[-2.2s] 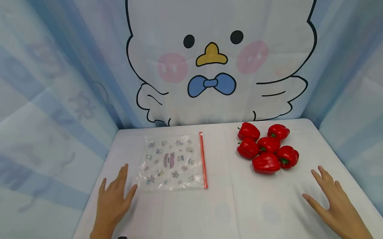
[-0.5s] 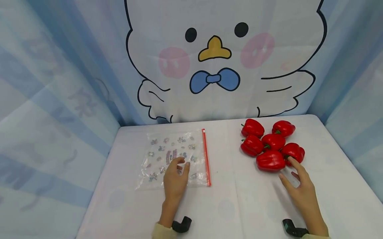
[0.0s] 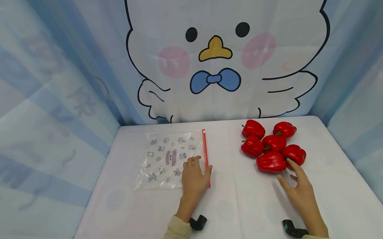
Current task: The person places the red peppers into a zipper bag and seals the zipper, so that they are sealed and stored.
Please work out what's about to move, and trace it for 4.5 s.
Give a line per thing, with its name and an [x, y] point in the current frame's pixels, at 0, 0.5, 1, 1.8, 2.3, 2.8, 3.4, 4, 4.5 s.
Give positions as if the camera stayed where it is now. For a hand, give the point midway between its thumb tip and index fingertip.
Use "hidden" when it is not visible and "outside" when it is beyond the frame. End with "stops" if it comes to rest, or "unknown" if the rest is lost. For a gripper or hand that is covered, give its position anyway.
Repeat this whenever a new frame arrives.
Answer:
red bell pepper: [271, 162] [271, 162] [267, 164] [267, 165] [259, 165] [238, 163] [226, 159] [215, 156] [208, 154]
right hand: [281, 165] [280, 166] [277, 167] [274, 168] [265, 166] [245, 164] [234, 160] [222, 157] [216, 155]

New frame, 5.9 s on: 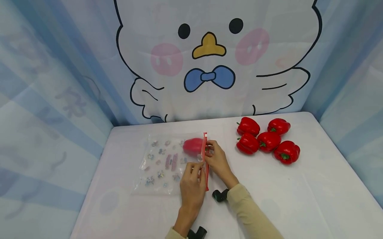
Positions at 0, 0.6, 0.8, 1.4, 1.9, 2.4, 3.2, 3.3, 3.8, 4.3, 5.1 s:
right hand: [204, 148] [208, 149] [213, 149] [229, 149] [246, 147] [263, 146] [282, 154] [284, 154] [288, 155] [288, 155] [293, 159]

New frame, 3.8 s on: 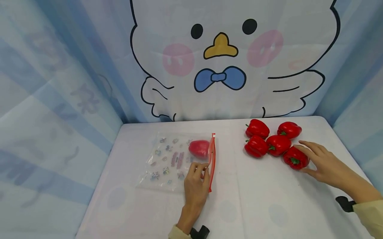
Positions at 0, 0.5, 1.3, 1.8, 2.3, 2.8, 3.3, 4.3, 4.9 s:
red bell pepper: [296, 158] [296, 158] [300, 161] [300, 162] [287, 166] [258, 165] [236, 163] [217, 166] [210, 168]
right hand: [298, 160] [298, 160] [303, 163] [302, 164] [290, 167] [262, 166] [241, 163] [222, 162] [213, 163]

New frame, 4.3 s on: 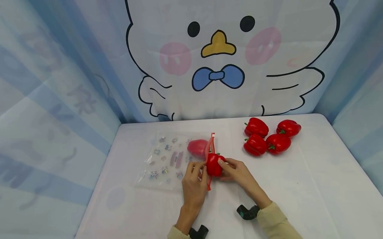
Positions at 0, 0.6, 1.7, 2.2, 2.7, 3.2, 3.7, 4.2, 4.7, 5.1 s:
red bell pepper: [215, 165] [207, 165] [194, 162] stops
red bell pepper: [255, 145] [255, 145] [255, 145] [255, 145] [255, 145] [255, 145] [254, 145] [253, 145] [251, 147] [248, 148]
right hand: [220, 161] [211, 162] [210, 165] [229, 155] [247, 146] [252, 142] [252, 142] [250, 143] [249, 143] [247, 144]

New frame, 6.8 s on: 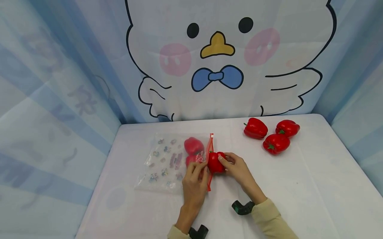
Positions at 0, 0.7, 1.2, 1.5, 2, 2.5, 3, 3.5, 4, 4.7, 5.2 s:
red bell pepper: [217, 163] [211, 165] [201, 166] [196, 168] [188, 170] stops
right hand: [221, 156] [217, 161] [210, 165] [208, 167] [204, 169] [203, 171] [224, 159] [240, 146] [245, 140] [249, 131] [250, 127]

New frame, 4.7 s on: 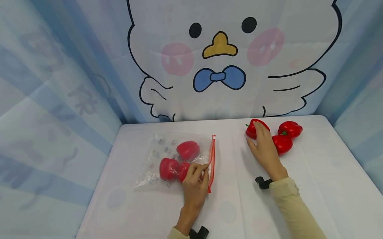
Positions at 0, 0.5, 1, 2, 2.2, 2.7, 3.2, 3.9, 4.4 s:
red bell pepper: [257, 129] [257, 129] [257, 130] [253, 130] [250, 131] [242, 138] [233, 144] [223, 155] [217, 157]
right hand: [251, 132] [252, 128] [252, 129] [252, 128] [251, 128] [247, 131] [241, 139] [231, 152] [226, 153]

